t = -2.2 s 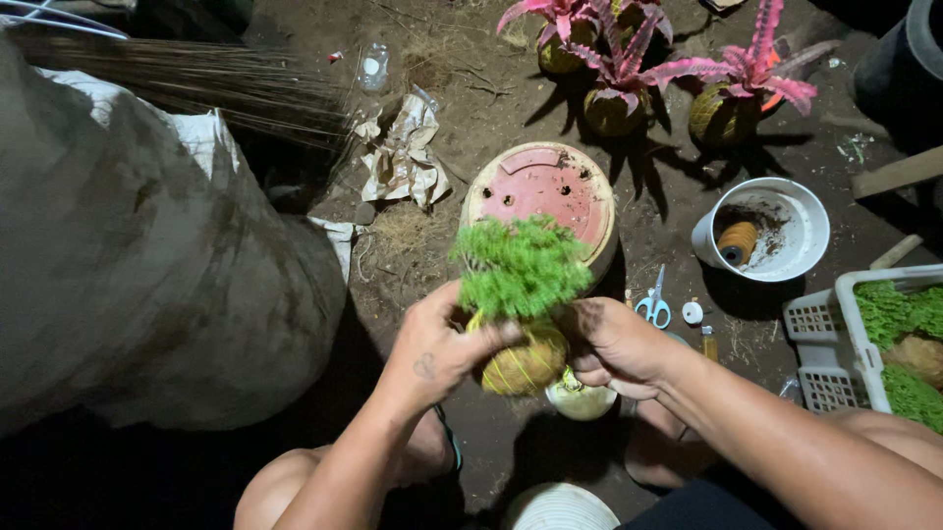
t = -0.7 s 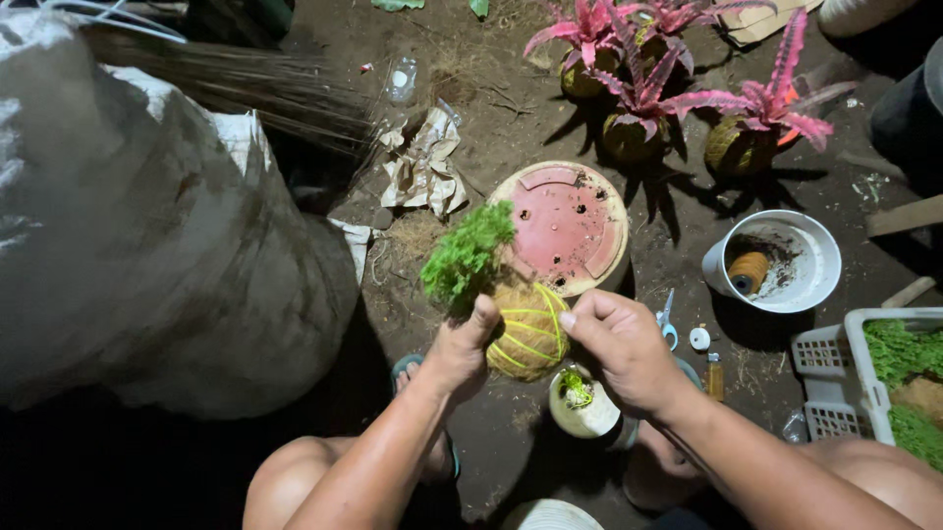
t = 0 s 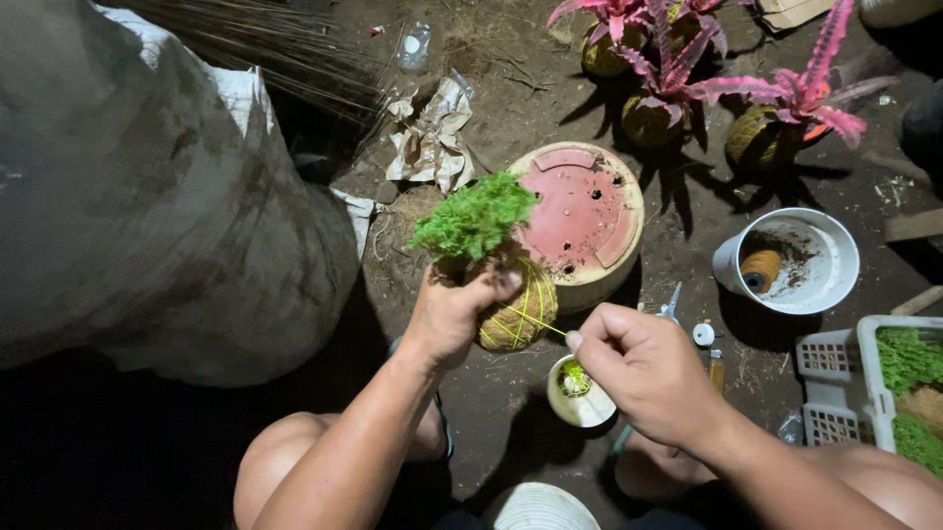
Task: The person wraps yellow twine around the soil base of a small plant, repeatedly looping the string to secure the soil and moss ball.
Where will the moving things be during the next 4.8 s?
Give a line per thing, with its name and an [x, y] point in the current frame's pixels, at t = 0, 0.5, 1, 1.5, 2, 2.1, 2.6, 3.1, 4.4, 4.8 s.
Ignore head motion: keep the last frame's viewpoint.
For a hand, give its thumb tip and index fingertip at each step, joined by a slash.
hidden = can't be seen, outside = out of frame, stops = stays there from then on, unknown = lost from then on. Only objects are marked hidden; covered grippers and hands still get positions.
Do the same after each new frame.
green plant with fiber root ball: [507, 289] [504, 292] [509, 289] [484, 269] [486, 274] [487, 274] [479, 264] [483, 275] [503, 288] [512, 282]
yellow twine: [551, 327] [547, 333] [546, 342] [534, 321] [547, 344] [550, 339] [541, 353] [557, 324] [553, 325] [564, 328]
left hand: [512, 280]/[515, 258] [496, 276]/[517, 274] [485, 281]/[521, 251] [472, 249]/[498, 260] [474, 239]/[502, 246] [473, 239]/[501, 245] [474, 233]/[493, 247] [471, 236]/[495, 243] [465, 251]/[523, 257] [456, 245]/[512, 259]
right hand: [572, 342]/[583, 365] [555, 339]/[563, 357] [555, 338]/[539, 288] [558, 329]/[573, 327] [576, 362]/[600, 375] [578, 354]/[599, 367] [570, 389]/[590, 398] [590, 337]/[606, 350] [567, 325]/[560, 285] [569, 333]/[565, 284]

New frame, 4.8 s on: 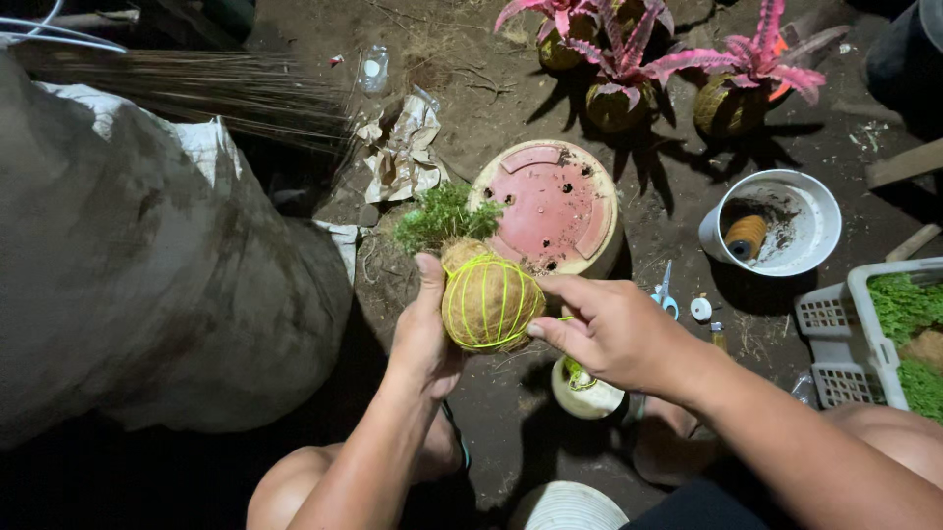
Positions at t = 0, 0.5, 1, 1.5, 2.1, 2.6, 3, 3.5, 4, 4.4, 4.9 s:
green plant with fiber root ball: [482, 290] [483, 297] [493, 305] [508, 315] [516, 319] [519, 318] [525, 333] [519, 345] [527, 334] [533, 341] [541, 351]
yellow twine: [532, 328] [546, 327] [547, 322] [550, 326] [555, 352] [566, 357] [568, 336] [561, 343] [560, 317] [554, 339] [596, 357]
left hand: [421, 262]/[481, 267] [459, 277]/[491, 275] [465, 292]/[503, 285] [464, 299]/[520, 294] [515, 321]/[527, 295] [522, 312]/[535, 301] [520, 335]/[540, 306] [502, 366]/[533, 304] [493, 347]/[530, 288] [500, 324]/[530, 314] [544, 395]/[559, 328]
right hand: [537, 333]/[528, 285] [579, 325]/[593, 323] [565, 317]/[573, 312] [559, 319]/[565, 317] [569, 349]/[595, 336] [595, 359]/[615, 354] [576, 335]/[587, 327] [569, 339]/[579, 337] [571, 315]/[545, 300] [567, 339]/[541, 312] [605, 336]/[607, 328]

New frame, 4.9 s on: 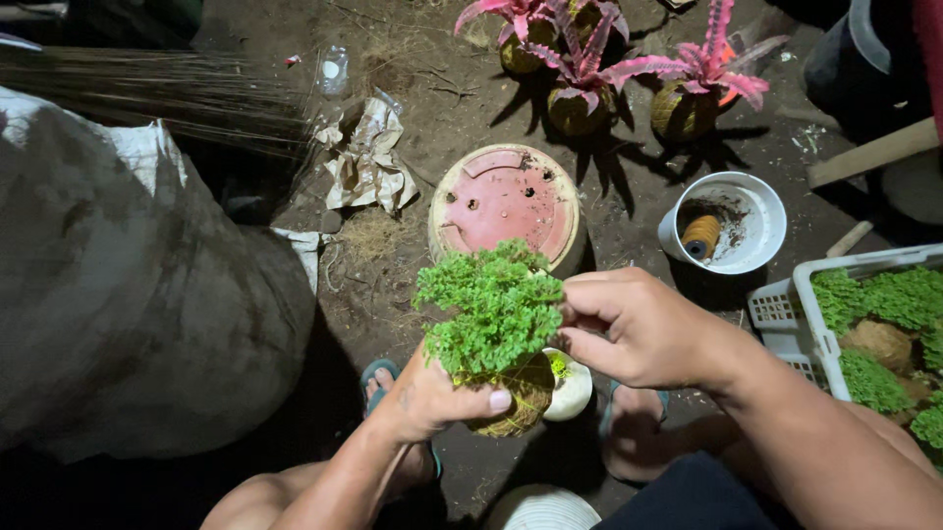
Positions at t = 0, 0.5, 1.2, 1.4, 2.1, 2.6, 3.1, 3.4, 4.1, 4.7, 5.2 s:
green plant with fiber root ball: [501, 356] [499, 356] [480, 336] [488, 332] [460, 336] [461, 348] [454, 316] [452, 310] [450, 322] [434, 330] [425, 322]
yellow twine: [556, 359] [555, 358] [551, 361] [552, 363] [501, 339] [510, 348] [502, 331] [487, 338] [495, 351] [496, 348] [489, 342]
left hand: [505, 401]/[519, 331] [499, 403]/[516, 336] [492, 369]/[492, 305] [491, 369]/[500, 321] [495, 372]/[489, 332] [484, 386]/[481, 338] [462, 313]/[461, 297] [480, 310]/[480, 330] [454, 320]/[457, 311] [423, 318]/[448, 288] [407, 308]/[448, 281]
right hand: [563, 338]/[565, 330] [553, 328]/[542, 327] [511, 325]/[492, 297] [527, 315]/[505, 283] [524, 339]/[559, 340] [514, 344]/[548, 357] [510, 311]/[538, 329] [489, 323]/[515, 342] [511, 356]/[519, 378] [512, 351]/[522, 368] [495, 337]/[502, 348]

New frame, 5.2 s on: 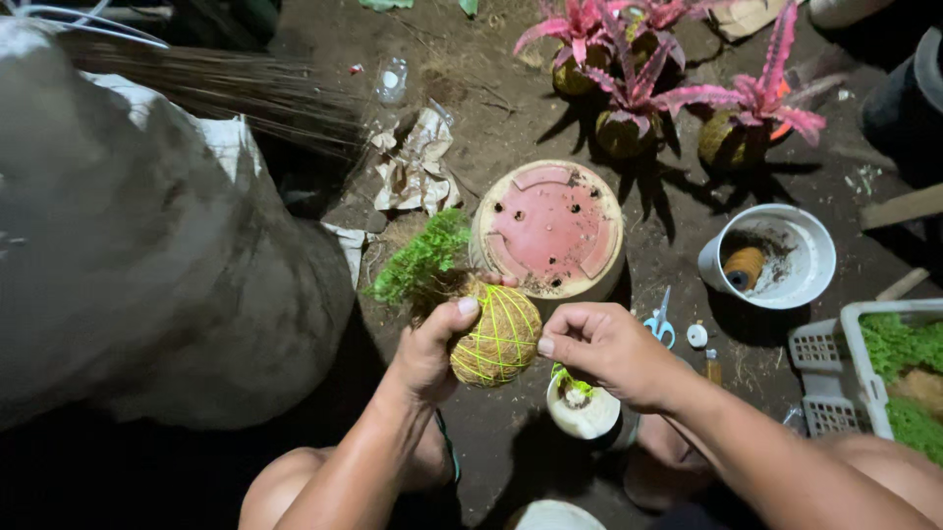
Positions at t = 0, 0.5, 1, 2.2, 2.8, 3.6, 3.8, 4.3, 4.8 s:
green plant with fiber root ball: [482, 321] [494, 304] [488, 301] [479, 294] [487, 304] [513, 304] [514, 306] [524, 320] [525, 334]
yellow twine: [536, 349] [546, 346] [542, 335] [542, 335] [545, 334] [542, 350] [549, 350] [568, 348] [559, 363]
left hand: [469, 304]/[505, 286] [451, 276]/[494, 248] [474, 277]/[508, 282] [458, 264]/[490, 268] [459, 282]/[501, 280] [509, 293]/[529, 294] [507, 294]/[525, 295] [512, 307]/[534, 306] [498, 325]/[536, 302]
right hand: [543, 344]/[548, 356] [541, 335]/[528, 293] [537, 345]/[548, 321] [570, 341]/[581, 344] [558, 333]/[566, 334] [551, 349]/[552, 322] [577, 354]/[591, 345] [592, 347]/[606, 343] [568, 362]/[576, 353]

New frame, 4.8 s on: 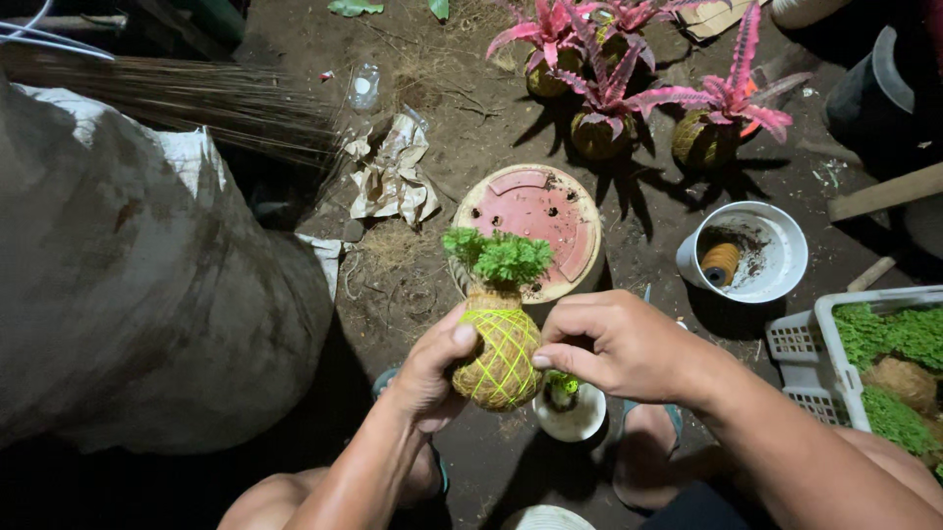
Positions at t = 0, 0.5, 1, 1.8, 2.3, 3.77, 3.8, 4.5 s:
green plant with fiber root ball: [497, 336] [512, 338] [512, 346] [512, 356] [520, 365] [503, 367] [504, 367] [496, 343]
yellow twine: [532, 364] [527, 372] [556, 362] [538, 349] [541, 362] [539, 346] [540, 346] [547, 367]
left hand: [467, 329]/[508, 302] [513, 362]/[515, 314] [522, 384]/[515, 314] [499, 388]/[517, 300] [499, 390]/[508, 306] [521, 379]/[522, 327] [522, 375]/[522, 327] [537, 355]/[529, 328]
right hand: [542, 362]/[550, 352] [539, 375]/[551, 362] [574, 361]/[578, 351] [546, 353]/[529, 323] [548, 366]/[516, 313] [530, 334]/[532, 333] [529, 333]/[530, 333] [533, 336]/[537, 340]

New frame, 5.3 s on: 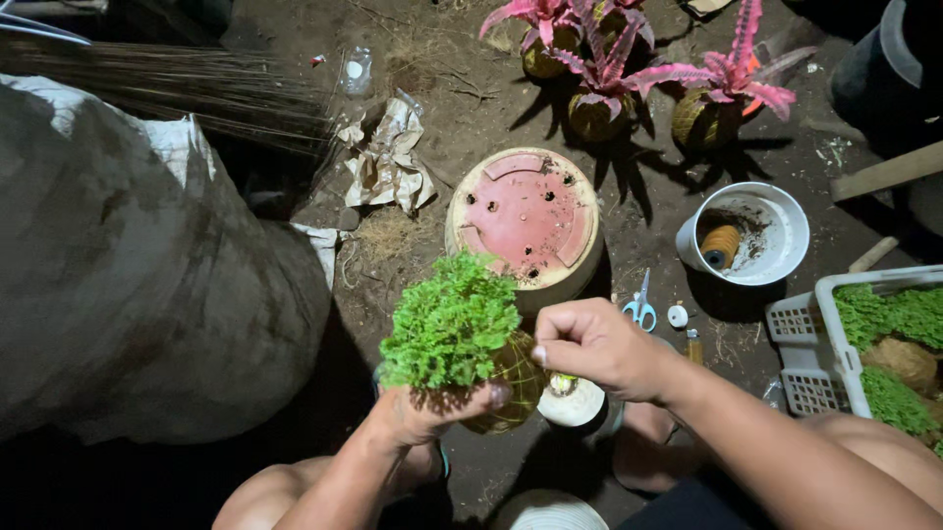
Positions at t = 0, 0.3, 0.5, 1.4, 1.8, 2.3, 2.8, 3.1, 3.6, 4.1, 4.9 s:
green plant with fiber root ball: [483, 362] [486, 338] [492, 329] [450, 329] [443, 333] [448, 328] [467, 304] [446, 306] [442, 303] [438, 297] [444, 313]
yellow twine: [533, 358] [532, 350] [534, 332] [514, 351] [507, 355] [510, 352] [493, 350] [495, 343] [515, 350] [500, 375] [510, 335]
left hand: [496, 399]/[505, 356] [504, 360]/[503, 339] [505, 336]/[495, 309] [447, 329]/[466, 300] [430, 325]/[467, 294] [418, 324]/[455, 279] [430, 280]/[466, 275] [430, 275]/[469, 283] [419, 271]/[445, 272] [415, 266]/[440, 267] [414, 282]/[457, 282]
right hand: [539, 356]/[556, 367] [543, 331]/[551, 343] [543, 319]/[549, 335] [544, 358]/[554, 376] [520, 358]/[527, 373] [518, 349]/[493, 323] [495, 353]/[502, 299] [516, 348]/[528, 340] [548, 359]/[571, 361] [543, 402]/[568, 404] [528, 331]/[553, 338]

